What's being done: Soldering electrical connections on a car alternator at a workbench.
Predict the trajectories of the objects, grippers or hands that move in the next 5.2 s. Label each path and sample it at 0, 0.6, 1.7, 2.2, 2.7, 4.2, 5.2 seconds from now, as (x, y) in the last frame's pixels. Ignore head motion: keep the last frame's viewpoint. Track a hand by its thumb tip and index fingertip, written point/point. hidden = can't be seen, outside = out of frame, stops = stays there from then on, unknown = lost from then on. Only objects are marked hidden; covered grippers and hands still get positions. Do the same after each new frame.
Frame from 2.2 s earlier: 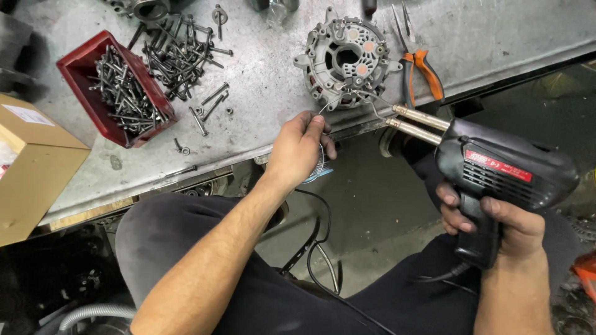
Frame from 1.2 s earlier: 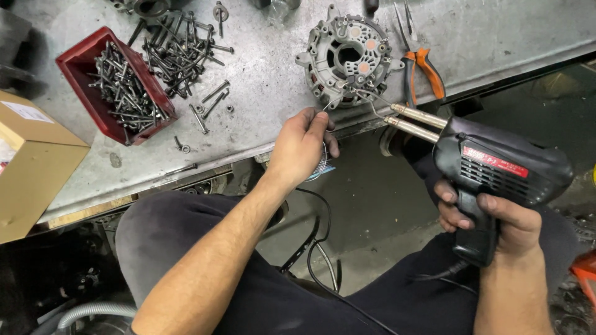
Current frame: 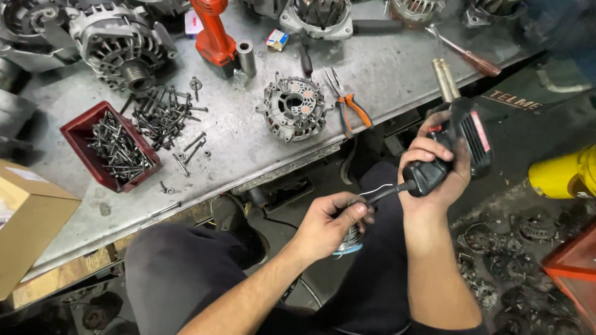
black soldering gun: (461, 138) (452, 136) (432, 154) (432, 155) (425, 151) (405, 154) (403, 153)
blue spool of solder wire: (348, 241) (319, 230) (266, 177) (302, 165) (291, 162) (304, 153) (302, 147)
open alternator housing with rectifier: (294, 108) (294, 108) (294, 108) (297, 101) (304, 77) stops
left hand: (365, 208)/(370, 209) (347, 195)/(340, 192) (280, 182)/(272, 153) (316, 171)/(304, 140) (285, 122)/(282, 131) (295, 125)/(306, 134) (293, 124)/(302, 133)
right hand: (464, 146)/(449, 111) (466, 139)/(449, 135) (415, 180)/(408, 139) (415, 184)/(404, 142) (426, 173)/(405, 150) (398, 177)/(379, 146) (397, 179)/(378, 145)

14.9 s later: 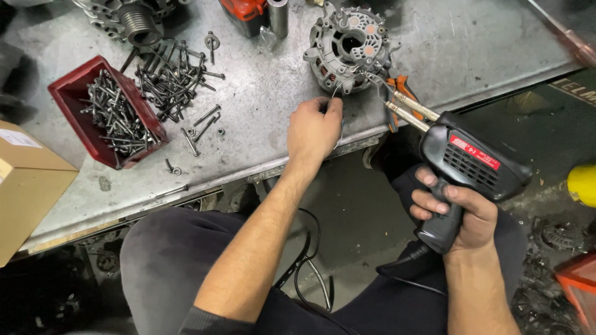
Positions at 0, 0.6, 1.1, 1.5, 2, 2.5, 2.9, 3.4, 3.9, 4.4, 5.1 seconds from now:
black soldering gun: (470, 163) (471, 163) (471, 163) (470, 163) (482, 166) (499, 143) (489, 163) (452, 205) (430, 194) (426, 192) (456, 190)
blue spool of solder wire: (339, 133) hidden hidden hidden hidden (301, 135) (275, 119) (278, 143) stops
left hand: (335, 102)/(333, 109) (334, 103)/(335, 110) (336, 105)/(337, 113) (337, 105)/(338, 114) (342, 106)/(335, 113) (306, 114)/(307, 111) (284, 117)/(284, 94) (289, 132)/(290, 118) (289, 136)/(291, 125) (292, 134)/(293, 123) (294, 132)/(294, 122)
right hand: (452, 197)/(434, 152) (453, 197)/(433, 153) (453, 197)/(432, 155) (452, 197)/(434, 151) (467, 203)/(444, 153) (482, 178)/(463, 138) (459, 202)/(444, 167) (421, 235)/(418, 220) (413, 219)/(431, 156) (411, 210)/(427, 152) (423, 219)/(430, 174)

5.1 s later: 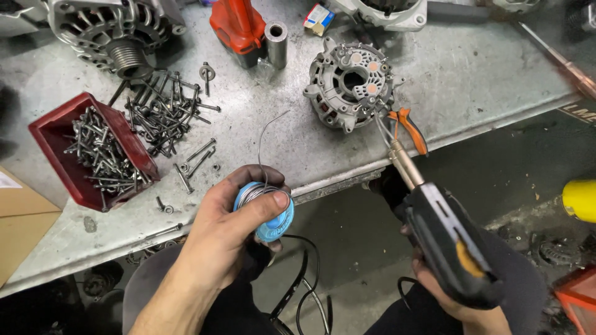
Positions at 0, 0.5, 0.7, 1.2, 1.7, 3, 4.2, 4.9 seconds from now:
black soldering gun: (449, 244) (458, 234) (461, 231) (463, 219) (465, 212) (464, 204) (463, 203) (472, 208)
blue spool of solder wire: (265, 210) (267, 218) (275, 220) (308, 207) (335, 180) (335, 176) (333, 169) (333, 174)
left hand: (281, 200)/(281, 182) (275, 186)/(284, 184) (286, 183)/(292, 169) (327, 196)/(314, 180) (352, 179)/(333, 166) (351, 169)/(341, 166) stops
right hand: (416, 272)/(423, 226) (414, 260)/(430, 212) (417, 258)/(427, 215) (431, 251)/(425, 207) (434, 246)/(430, 196) (446, 240)/(430, 197) (446, 239)/(430, 201) (453, 249)/(434, 194)

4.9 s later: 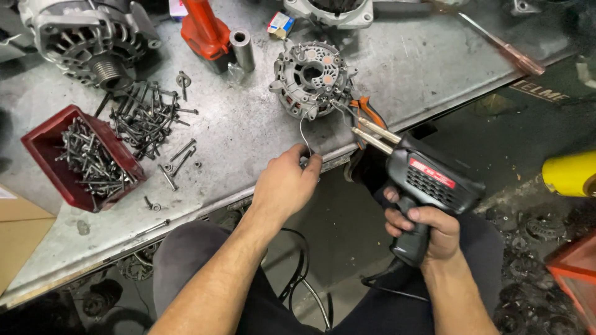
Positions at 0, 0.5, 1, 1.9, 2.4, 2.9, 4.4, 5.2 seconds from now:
black soldering gun: (431, 181) (486, 177) (426, 183) (418, 180) (410, 182) (418, 179) (410, 186) (561, 183)
blue spool of solder wire: (304, 164) (301, 158) (305, 170) (307, 175) (306, 175) (301, 166) (293, 175) (340, 238)
left hand: (315, 158)/(312, 159) (312, 155)/(304, 150) (305, 149)/(294, 133) (306, 144)/(301, 136) (304, 145)/(301, 135) (303, 156)/(293, 130) (286, 139)/(292, 141) (360, 200)/(367, 214)
right hand: (418, 220)/(398, 172) (457, 200)/(449, 172) (404, 215)/(394, 189) (394, 213)/(387, 184) (384, 214)/(381, 192) (396, 216)/(387, 185) (383, 220)/(381, 192) (589, 213)/(552, 117)

